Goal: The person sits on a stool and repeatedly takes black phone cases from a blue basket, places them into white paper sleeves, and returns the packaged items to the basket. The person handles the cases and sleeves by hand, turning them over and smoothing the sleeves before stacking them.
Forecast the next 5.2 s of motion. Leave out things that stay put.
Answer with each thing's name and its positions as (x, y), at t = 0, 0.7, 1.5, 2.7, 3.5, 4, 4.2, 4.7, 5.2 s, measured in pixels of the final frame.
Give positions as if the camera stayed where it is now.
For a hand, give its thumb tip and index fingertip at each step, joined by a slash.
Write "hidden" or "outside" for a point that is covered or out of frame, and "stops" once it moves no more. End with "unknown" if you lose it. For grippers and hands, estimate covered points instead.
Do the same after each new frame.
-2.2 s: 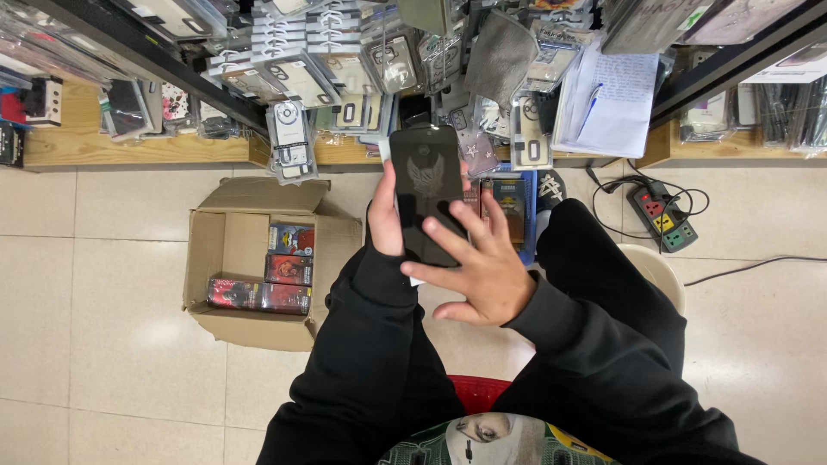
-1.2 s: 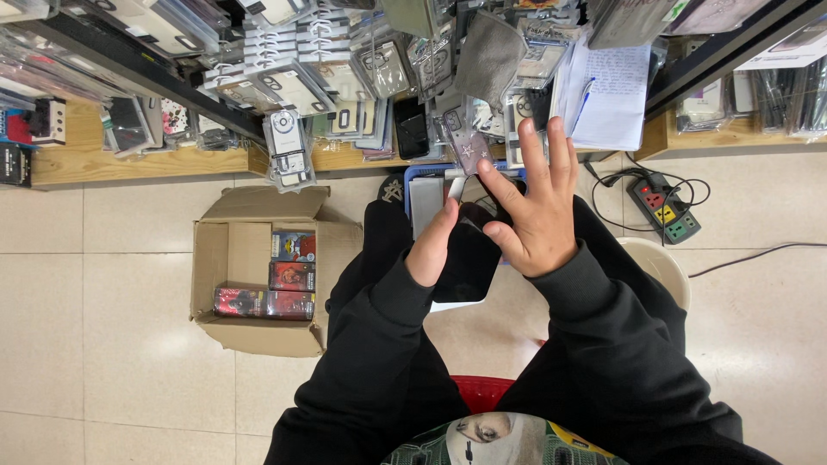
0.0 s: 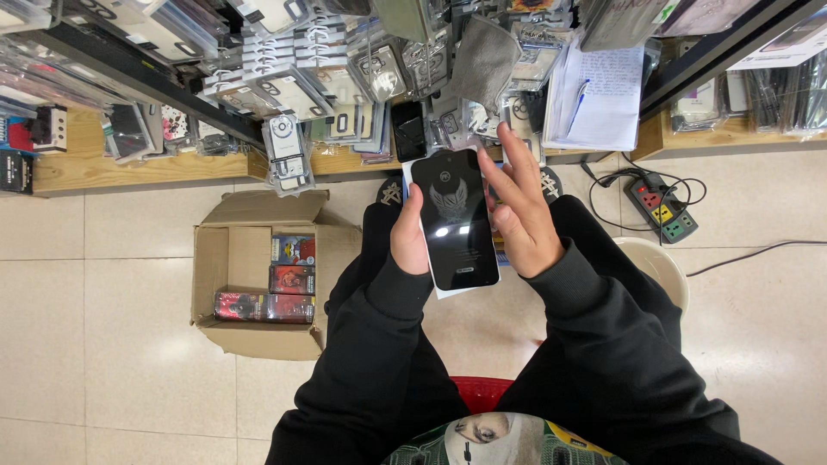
black screen protector with eagle logo: (455, 220) (375, 186) (386, 186) (398, 190) (478, 238) (471, 207) (505, 207) (563, 192) (556, 187)
white paper sleeve: (437, 232) (402, 228) (408, 232) (398, 227) (462, 244) (464, 223) (467, 210) (452, 211) (455, 211)
left hand: (416, 201)/(452, 175) (324, 168)/(367, 138) (328, 176)/(343, 137) (343, 161)/(391, 137) (495, 240)/(481, 161) (493, 237)/(452, 155) (488, 230)/(450, 158) (471, 200)/(443, 147) (477, 199)/(455, 149)
right hand: (499, 214)/(481, 161) (465, 263)/(427, 226) (452, 278)/(426, 232) (441, 311)/(414, 262) (509, 232)/(473, 187) (474, 211)/(486, 147) (519, 181)/(519, 128) (632, 152)/(562, 109) (621, 145)/(561, 110)

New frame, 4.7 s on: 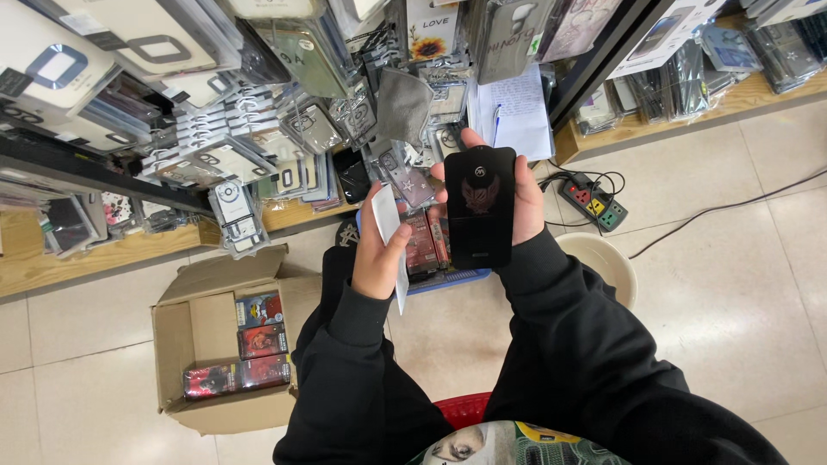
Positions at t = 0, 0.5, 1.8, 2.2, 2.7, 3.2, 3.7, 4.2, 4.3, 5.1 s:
black screen protector with eagle logo: (479, 208) (473, 204) (438, 228) (415, 219) (372, 224) (380, 233) (374, 230) (379, 224) (395, 231) (489, 220)
white paper sleeve: (392, 243) (392, 242) (371, 235) (386, 218) (372, 275) (381, 284) (377, 287) (387, 285) (402, 294) (413, 235)
left hand: (405, 229)/(373, 188) (407, 228)/(383, 187) (365, 217)/(355, 188) (413, 240)/(371, 190) (337, 230)/(384, 195) (347, 242)/(395, 212) (339, 233)/(392, 207) (346, 221)/(396, 197) (363, 222)/(416, 208) (406, 232)/(393, 253)
right hand: (524, 165)/(462, 139) (515, 161)/(462, 140) (476, 178)/(421, 158) (432, 205)/(423, 156) (459, 178)/(433, 150) (462, 186)/(423, 186) (457, 185)/(422, 189) (448, 198)/(419, 191) (450, 209)/(417, 179) (513, 162)/(461, 146)

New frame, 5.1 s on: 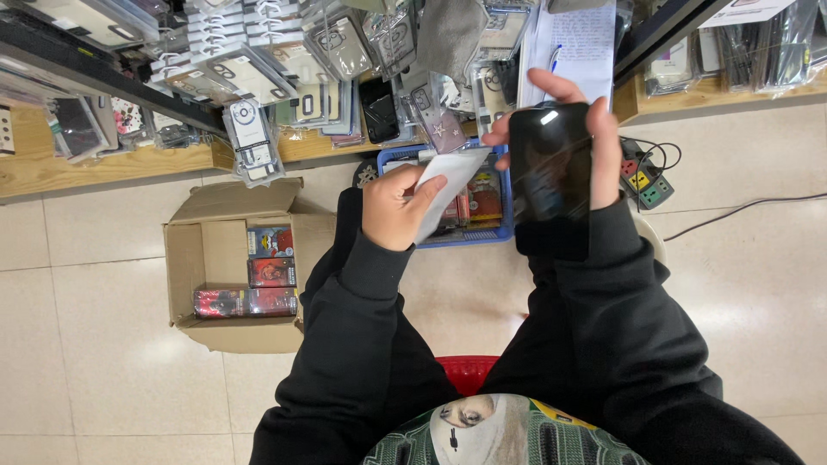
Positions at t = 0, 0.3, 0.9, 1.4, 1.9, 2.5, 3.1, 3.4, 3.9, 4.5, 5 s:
black screen protector with eagle logo: (550, 182) (521, 197) (512, 201) (517, 200) (508, 201) (509, 202) (518, 193) (516, 198) (544, 157) (515, 160) (462, 193)
white paper sleeve: (448, 187) (441, 180) (443, 183) (445, 182) (444, 184) (451, 184) (448, 196) (445, 211) (463, 248) (491, 269) (463, 238)
left hand: (441, 183)/(422, 204) (446, 185)/(448, 182) (448, 188)/(448, 191) (448, 190)/(445, 186) (450, 190)/(447, 186) (453, 194)/(447, 188) (449, 198)/(441, 202) (451, 181)/(451, 178) (482, 234)/(484, 230) (504, 235)/(505, 232) (458, 195)/(453, 201)
right hand: (604, 111)/(531, 83) (537, 141)/(495, 101) (518, 146)/(486, 106) (524, 130)/(497, 93) (513, 141)/(486, 102) (514, 134)/(488, 97) (536, 115)/(508, 92) (530, 117)/(490, 105) (618, 90)/(549, 60) (582, 100)/(509, 79) (481, 149)/(446, 156)

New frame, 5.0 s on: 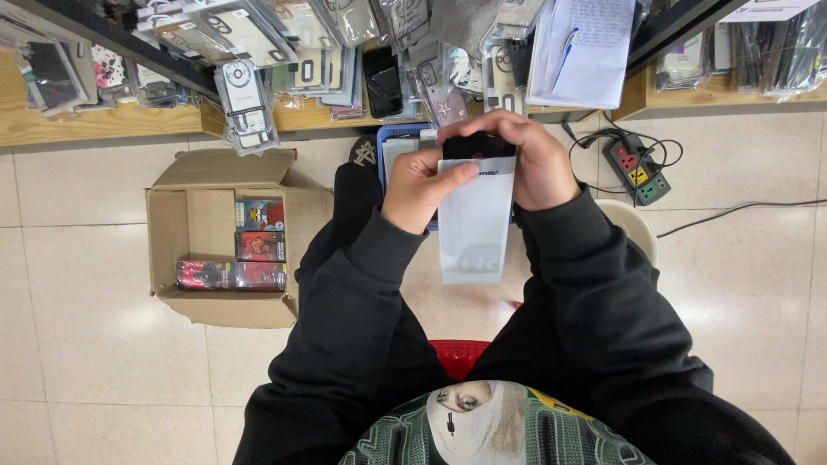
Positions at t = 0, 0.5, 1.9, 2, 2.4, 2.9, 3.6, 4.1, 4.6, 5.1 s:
white paper sleeve: (474, 221) (437, 213) (481, 206) (470, 195) (425, 165) (525, 183) (547, 219) (480, 154) (441, 146) (424, 170)
left hand: (472, 175)/(465, 182) (461, 159)/(458, 158) (472, 171)/(459, 163) (462, 154)/(450, 152) (311, 93)/(341, 89) (475, 159)/(458, 172) (484, 195)/(444, 208) (439, 118)/(431, 153) (338, 104)/(335, 97) (387, 118)/(384, 109)
right hand: (502, 128)/(463, 134) (464, 187)/(464, 152) (466, 159)/(475, 122) (450, 180)/(455, 155) (412, 231)/(422, 241) (482, 129)/(473, 155) (480, 133)/(507, 162) (450, 158)/(454, 182) (449, 172)/(452, 176) (439, 207)/(444, 203)

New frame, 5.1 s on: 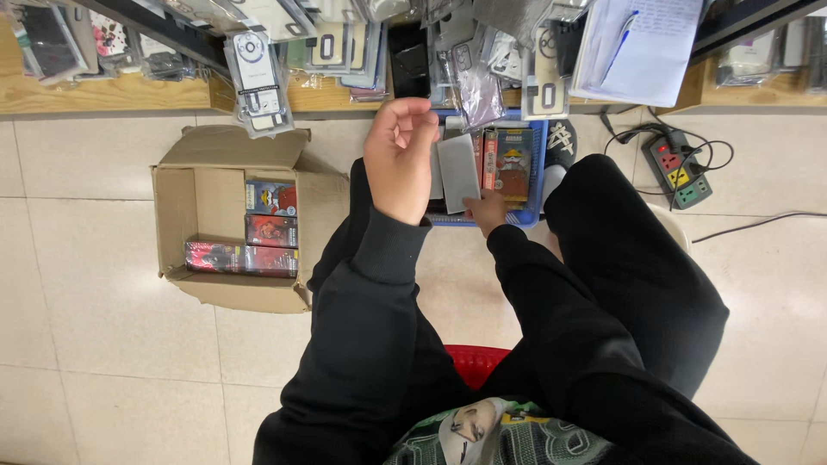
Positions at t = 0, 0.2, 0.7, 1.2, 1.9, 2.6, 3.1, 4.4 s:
white paper sleeve: (459, 173) (458, 173) (460, 168) (467, 159) stops
white paper sleeve: (432, 152) (432, 152) (432, 152) (432, 152) (432, 152) (432, 152) (422, 131) (404, 162)
left hand: (429, 123)/(427, 112) (432, 128)/(434, 115) (423, 128)/(421, 119) (440, 143)/(441, 135) (428, 137)/(430, 131) (398, 136)/(419, 139) (364, 127)/(358, 111) (345, 165)/(452, 127)
right hand: (464, 204)/(469, 200) (466, 201)/(469, 203) (485, 170)/(489, 178) (469, 96)/(474, 87) (450, 203)/(443, 173) (414, 200)/(409, 183) (438, 169)/(431, 157) (468, 246)/(466, 216)

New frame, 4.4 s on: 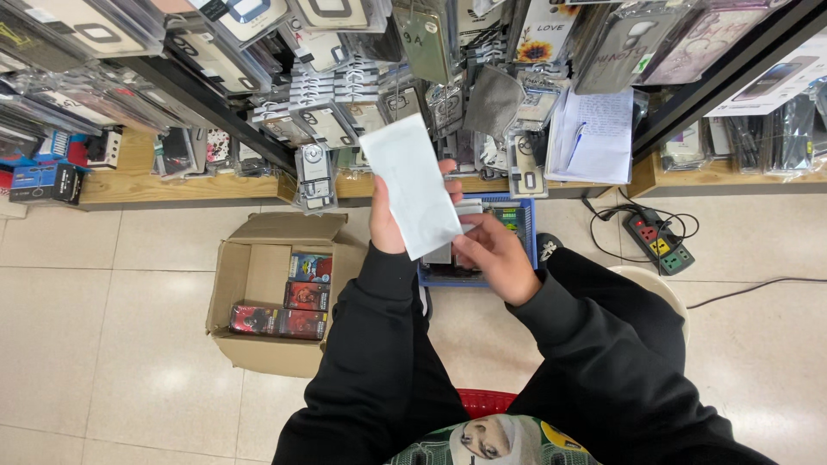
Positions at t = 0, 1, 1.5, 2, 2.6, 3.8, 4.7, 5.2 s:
black screen protector with eagle logo: hidden (512, 165) (564, 191) (600, 165) (503, 230) (463, 206) (465, 210) (498, 238)
white paper sleeve: (411, 186) (510, 223) (564, 252) (564, 254) (509, 256) (438, 197) (439, 200) (492, 193)
left hand: (375, 179)/(439, 162) (460, 216)/(528, 225) (499, 222)/(577, 279) (515, 250)/(574, 275) (471, 211)/(531, 220) (419, 182)/(483, 182) (430, 192)/(471, 187) (480, 220)/(528, 237)
right hand: (456, 244)/(455, 230) (552, 194)/(519, 163) (625, 195)/(549, 150) (688, 132)/(638, 104) (548, 171)/(504, 161) (465, 280)/(443, 235) (461, 291)/(434, 247) (527, 236)/(522, 170)

